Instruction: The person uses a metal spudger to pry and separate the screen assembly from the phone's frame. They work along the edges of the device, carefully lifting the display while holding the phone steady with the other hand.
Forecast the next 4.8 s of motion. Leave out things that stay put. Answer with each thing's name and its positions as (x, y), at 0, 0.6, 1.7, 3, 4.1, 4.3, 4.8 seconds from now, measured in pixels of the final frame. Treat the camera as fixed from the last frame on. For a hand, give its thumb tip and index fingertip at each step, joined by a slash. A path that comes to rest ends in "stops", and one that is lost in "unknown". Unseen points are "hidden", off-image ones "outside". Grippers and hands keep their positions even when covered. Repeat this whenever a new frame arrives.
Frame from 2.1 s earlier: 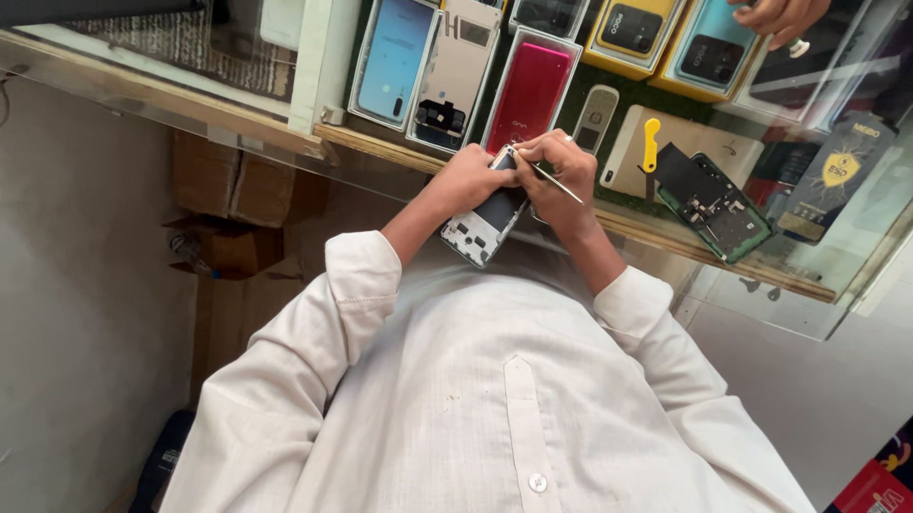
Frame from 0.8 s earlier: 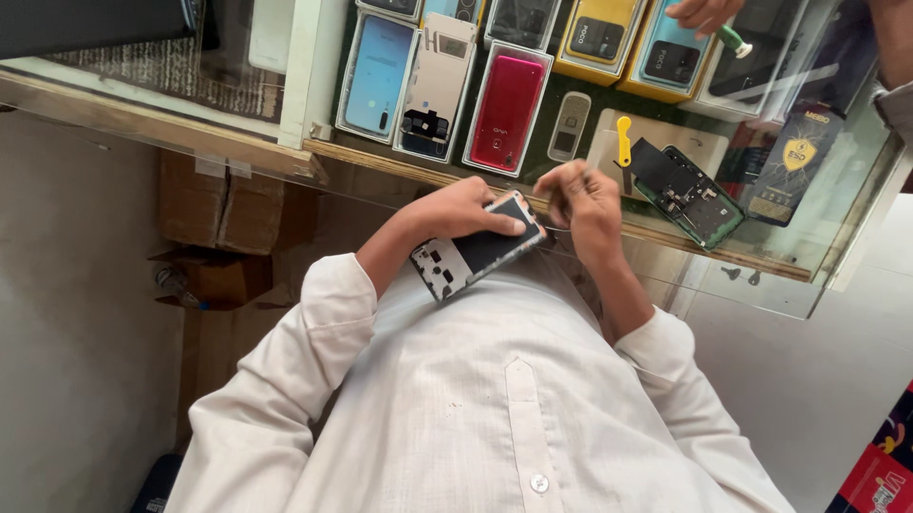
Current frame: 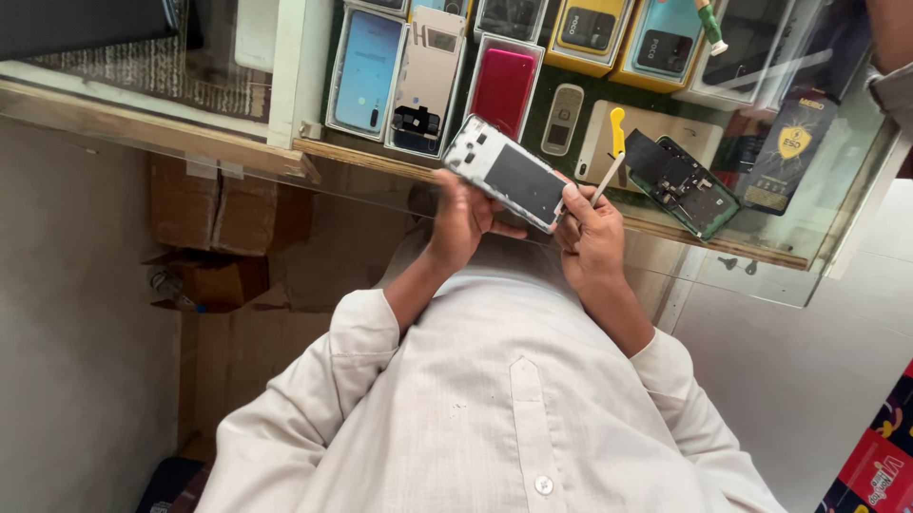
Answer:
opened phone frame with screen assembly: (508, 172) (494, 169) (486, 155) (500, 164) stops
thin metal spudger: (603, 182) (627, 207) (572, 230) (572, 241) stops
left hand: (446, 166)/(502, 160) (512, 175)/(506, 176) (499, 157)/(490, 159) (517, 167)/(506, 173) stops
right hand: (571, 187)/(562, 185) (609, 199)/(584, 219) (549, 209)/(558, 207) (555, 215)/(560, 215) stops

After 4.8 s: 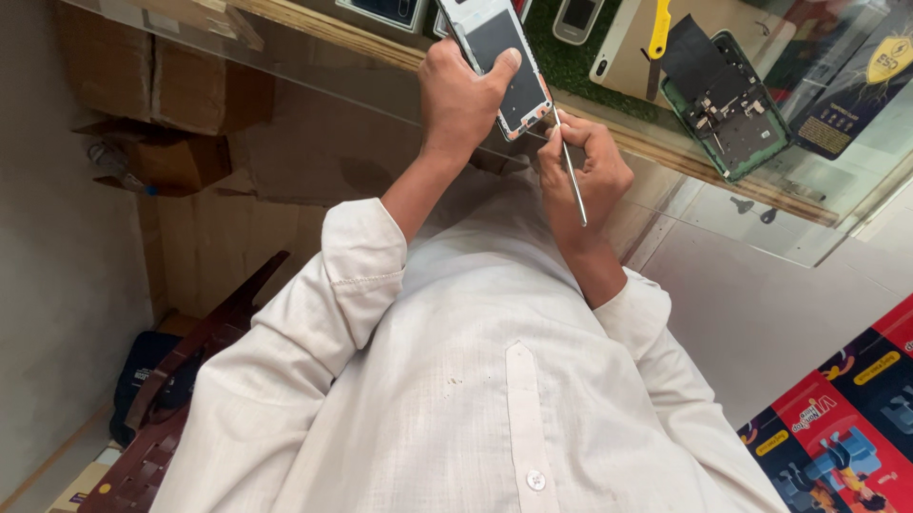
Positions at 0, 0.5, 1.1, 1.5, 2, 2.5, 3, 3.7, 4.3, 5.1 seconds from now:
thin metal spudger: (569, 167) (568, 164) (568, 166) (570, 167) (570, 155) (574, 157) (569, 148) (577, 153) (570, 145) (567, 142)
right hand: (555, 128)/(562, 128) (552, 127)/(559, 128) (553, 129)/(562, 137) (553, 127)/(561, 133) (551, 119)/(560, 126) (552, 117)/(560, 125) (549, 112)/(558, 119) (555, 117)/(564, 122) (549, 112)/(559, 118) (545, 103)/(555, 109)

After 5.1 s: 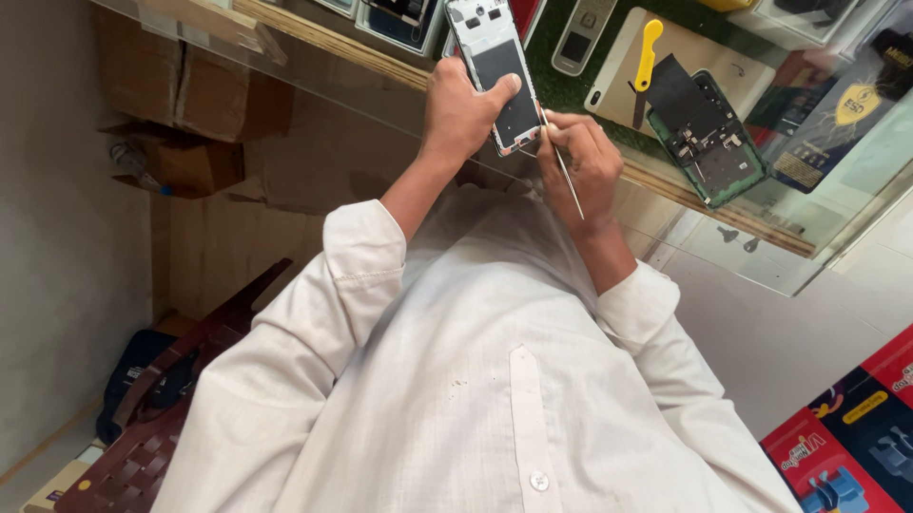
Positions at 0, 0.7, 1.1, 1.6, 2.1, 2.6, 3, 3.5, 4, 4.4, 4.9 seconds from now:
thin metal spudger: (562, 165) (563, 163) (559, 165) (559, 163) (559, 156) (556, 146) (556, 149) (555, 139) (546, 118) (549, 119) (549, 110)
right hand: (543, 128)/(551, 133) (546, 128)/(554, 132) (542, 128)/(552, 131) (542, 129)/(552, 133) (540, 123)/(549, 122) (540, 120)/(549, 118) (539, 116)/(548, 116) (538, 106)/(546, 104) (533, 94)/(539, 83) (533, 90)/(538, 76) (529, 77)/(536, 72)

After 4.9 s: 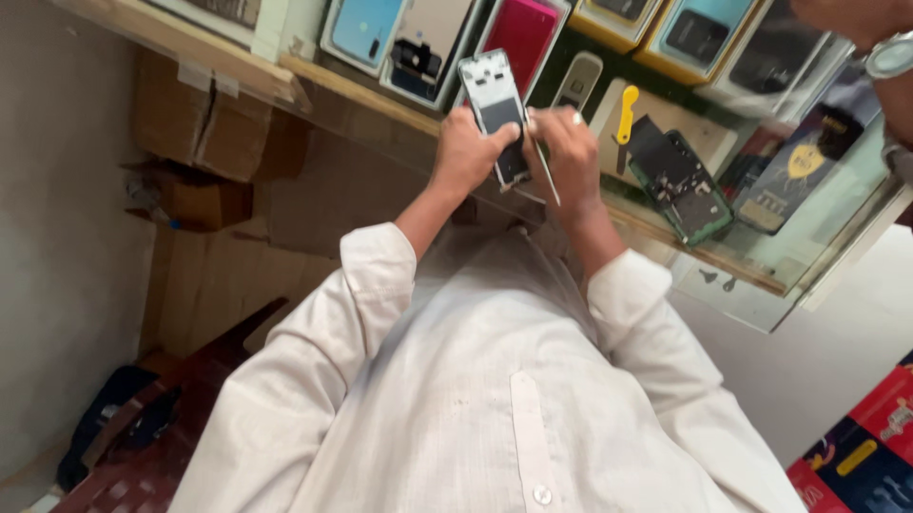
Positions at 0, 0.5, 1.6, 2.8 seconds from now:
thin metal spudger: (544, 160) (539, 141) (532, 123) (529, 112)
right hand: (526, 131)/(532, 127) (524, 119)/(530, 113) (519, 100)/(522, 88) (514, 86)/(518, 74)

